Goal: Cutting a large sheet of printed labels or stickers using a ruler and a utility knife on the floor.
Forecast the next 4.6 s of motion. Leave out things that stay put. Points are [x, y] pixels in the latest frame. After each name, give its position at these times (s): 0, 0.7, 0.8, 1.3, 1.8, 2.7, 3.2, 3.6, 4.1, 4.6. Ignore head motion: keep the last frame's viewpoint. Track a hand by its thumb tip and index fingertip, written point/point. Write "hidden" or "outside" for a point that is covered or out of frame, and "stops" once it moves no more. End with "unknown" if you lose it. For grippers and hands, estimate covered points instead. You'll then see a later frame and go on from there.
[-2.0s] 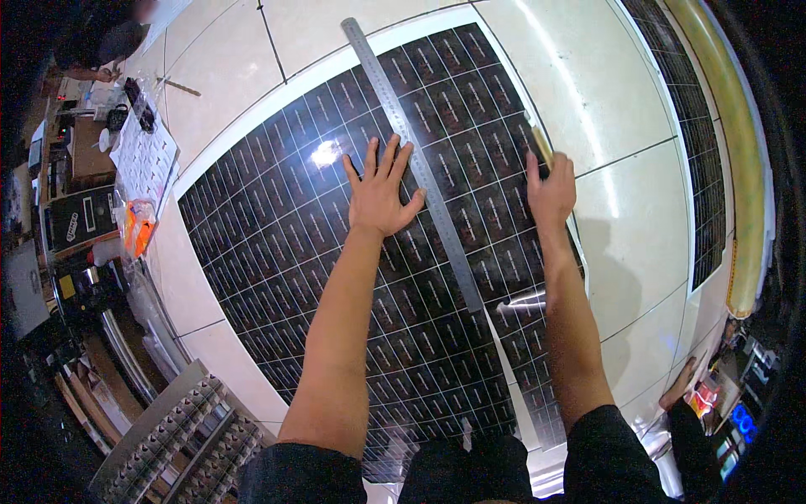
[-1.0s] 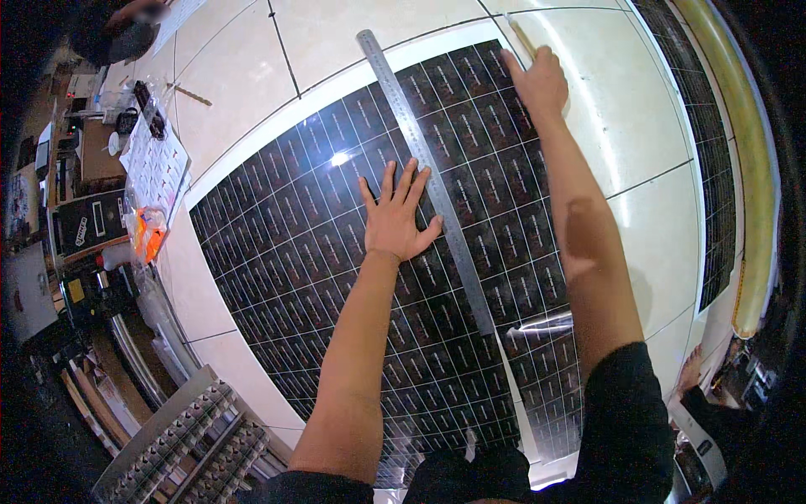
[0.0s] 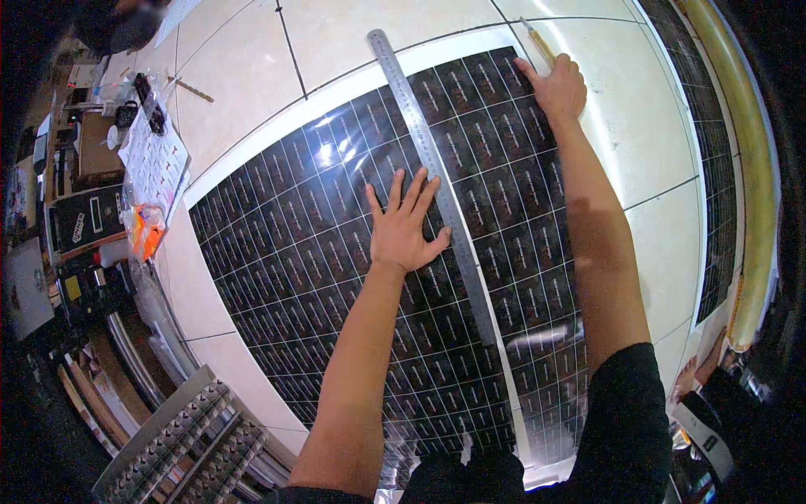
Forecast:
yellow utility knife: [542, 47] [543, 50] [543, 51] [541, 53] [530, 53] [530, 59] [517, 51] [457, 143] [458, 156] [457, 157]
narrow black label strip: [529, 252] [535, 234] [535, 234] [529, 228] [528, 233] [522, 235] [517, 228] [536, 217] stops
right hand: [517, 61]/[558, 68] [522, 66]/[553, 73] [522, 65]/[553, 73] [518, 67]/[551, 72] [516, 65]/[548, 71] [512, 72]/[547, 79] [503, 69]/[534, 78] [441, 173]/[482, 151] [440, 190]/[479, 172] [439, 190]/[479, 173]

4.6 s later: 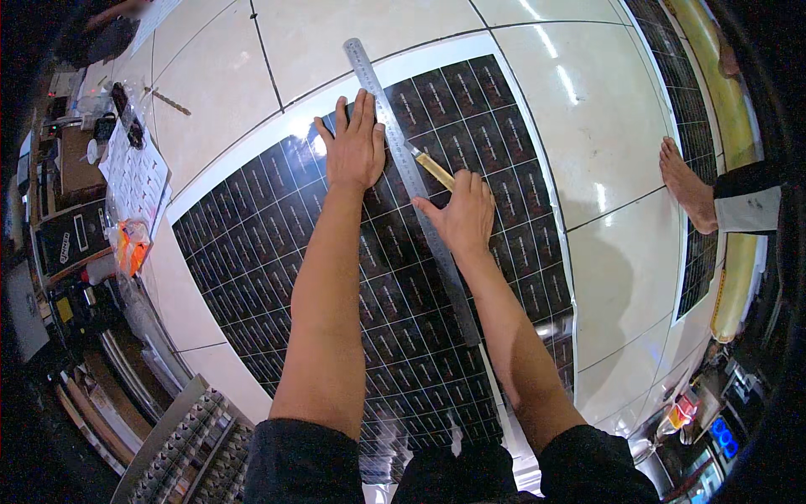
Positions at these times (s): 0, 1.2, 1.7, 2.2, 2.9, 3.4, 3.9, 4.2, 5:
yellow utility knife: [435, 169] [441, 177] [443, 177] [399, 79] [379, 80] [393, 112] [407, 141] [450, 130] [613, 300]
narrow black label strip: [514, 246] [514, 246] [514, 246] [514, 246] [514, 246] [514, 246] [514, 246] [514, 246] [533, 242]
right hand: [417, 201]/[457, 184] [425, 214]/[460, 198] [426, 214]/[461, 198] [403, 111]/[410, 79] [380, 113]/[387, 81] [401, 148]/[402, 111] [420, 189]/[415, 142] [441, 160]/[462, 124] [609, 310]/[620, 298]

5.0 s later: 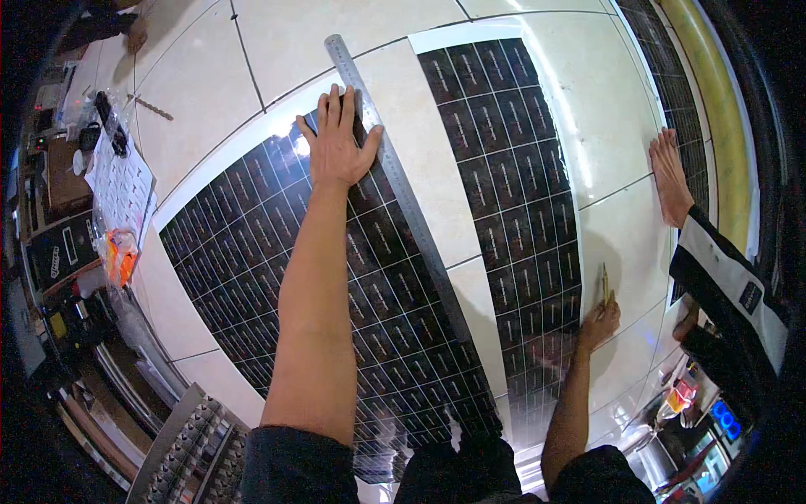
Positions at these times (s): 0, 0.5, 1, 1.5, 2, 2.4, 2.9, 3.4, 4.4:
yellow utility knife: [606, 289] [607, 286] [609, 269] [556, 429] [545, 428] [532, 431] [537, 434] [576, 401] [451, 315]
long steel ruler: [404, 195] [408, 220] [411, 230] [411, 230] [411, 230] [411, 230] [411, 230] [411, 230] [420, 219]
narrow black label strip: [523, 233] [507, 234] [525, 281] [525, 281] [535, 299] [536, 306] [544, 315] [576, 261] [592, 253]
left hand: [371, 124]/[348, 88] [341, 124]/[332, 93] [408, 392]/[382, 381] [378, 434]/[359, 435] [377, 439]/[354, 438] [365, 453]/[344, 443] [406, 472]/[384, 461] [394, 466]/[375, 459] [424, 434]/[404, 429]
right hand: [602, 298]/[613, 286] [602, 299]/[615, 287] [604, 289]/[614, 279] [554, 435]/[560, 427] [544, 434]/[554, 422] [529, 436]/[544, 423] [531, 438]/[551, 427] [566, 406]/[588, 396] [470, 325]/[466, 307]

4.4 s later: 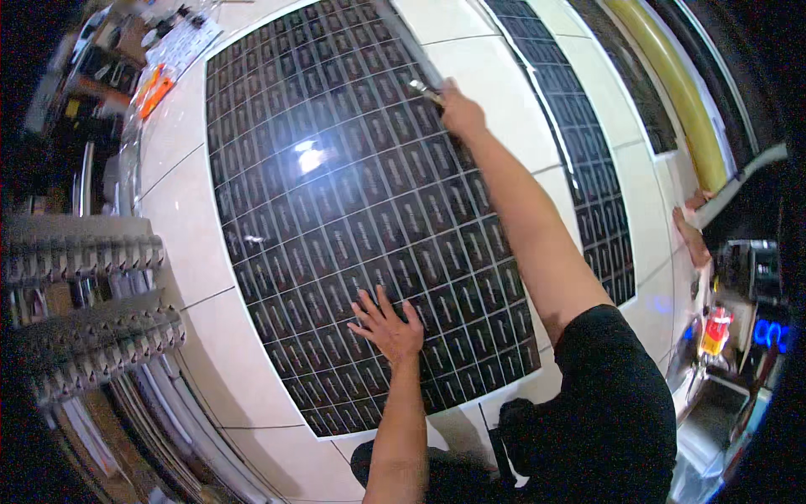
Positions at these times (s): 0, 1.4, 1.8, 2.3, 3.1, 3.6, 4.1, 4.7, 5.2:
yellow utility knife: [429, 94] [547, 255] [564, 299] [580, 347] [564, 355] [594, 304] [599, 220] [607, 176] [618, 155]
long steel ruler: [405, 38] [491, 174] [520, 207] [540, 252] [535, 259] stops
narrow black label strip: [573, 120] [573, 120] [573, 120] [573, 120] [573, 120] [562, 144] [573, 112] [568, 57] [578, 52]
large black label sheet: [353, 202] [353, 202] [365, 218] [362, 182] [401, 205] [404, 179] stops
left hand: [405, 303]/[376, 287] [450, 381]/[429, 362] [464, 385]/[436, 367] [466, 319]/[436, 299] [489, 349]/[462, 330] [475, 283]/[450, 259] unknown
right hand: [448, 107]/[442, 87] [537, 273]/[546, 266] [555, 315]/[564, 306] [569, 360]/[568, 347] [564, 362]/[564, 356] [587, 303]/[608, 286] [592, 220]/[612, 208] [600, 176]/[615, 173] [604, 161]/[614, 157]

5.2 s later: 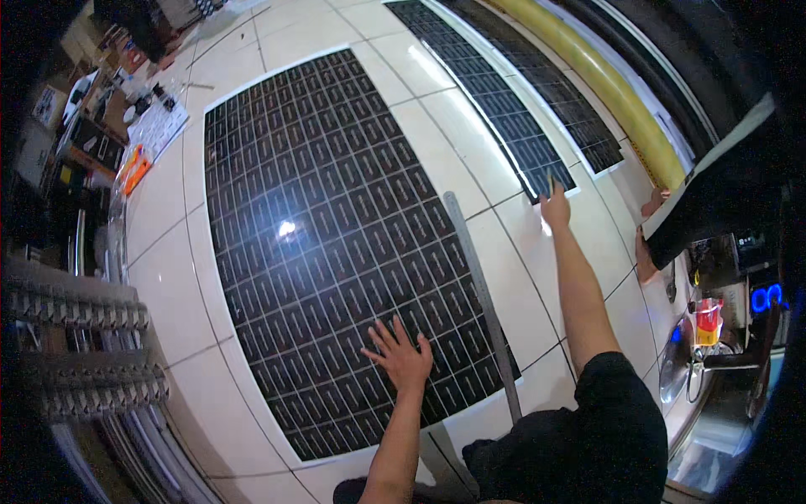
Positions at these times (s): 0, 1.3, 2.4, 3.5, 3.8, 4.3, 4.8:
yellow utility knife: [552, 185] [541, 356] [526, 389] [535, 390] [545, 392] [506, 354] [478, 378]
long steel ruler: [485, 302] [492, 294] [508, 321] [524, 335] [530, 343] [526, 349] [526, 349]
narrow black label strip: [491, 94] [526, 161] stops
left hand: [419, 335]/[391, 319] [447, 440]/[434, 423] [447, 453]/[445, 441] [450, 458]/[436, 441] [448, 458]/[433, 441] [458, 457]/[449, 442] [466, 451]/[454, 439]
right hand: [537, 195]/[549, 187] [533, 373]/[540, 363] [526, 402]/[536, 393] [530, 401]/[540, 392] [538, 401]/[555, 388] [513, 364]/[510, 342] [490, 384]/[478, 363]

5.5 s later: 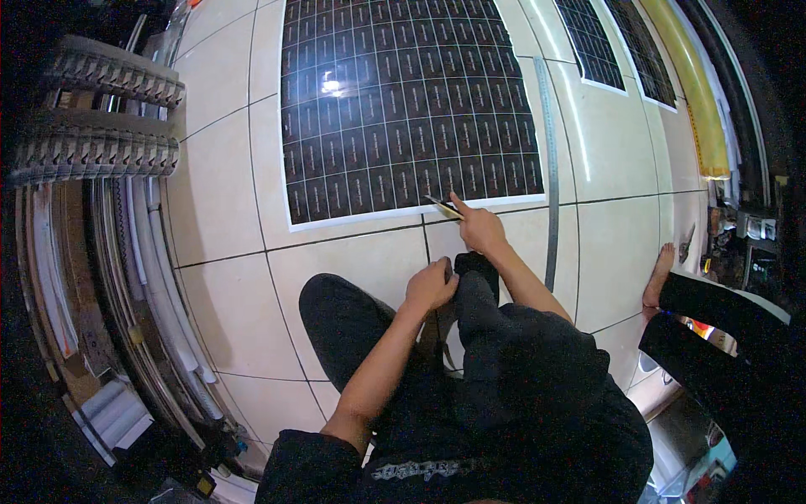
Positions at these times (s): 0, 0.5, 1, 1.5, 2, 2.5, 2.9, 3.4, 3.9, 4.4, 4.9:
yellow utility knife: [447, 209] [455, 206] [454, 208] [453, 206] [451, 205] [450, 205] [452, 207] [458, 211] [483, 224] [481, 224] [495, 222]
left hand: [455, 277]/[446, 262] [438, 233]/[424, 196] [412, 225]/[379, 196] [383, 217]/[343, 198] [374, 219]/[337, 203] [367, 223]/[337, 200] [346, 216]/[312, 203] [329, 212]/[293, 209] [356, 216]/[329, 202] [396, 223]/[369, 195] [428, 222]/[405, 193]
right hand: [467, 222]/[455, 194] [465, 218]/[453, 191] [467, 221]/[454, 192] [467, 219]/[455, 191] [466, 220]/[454, 191] [465, 218]/[454, 190] [467, 219]/[453, 191] [470, 224]/[470, 188] [484, 236]/[493, 203] [485, 235]/[492, 203] [490, 230]/[500, 204]

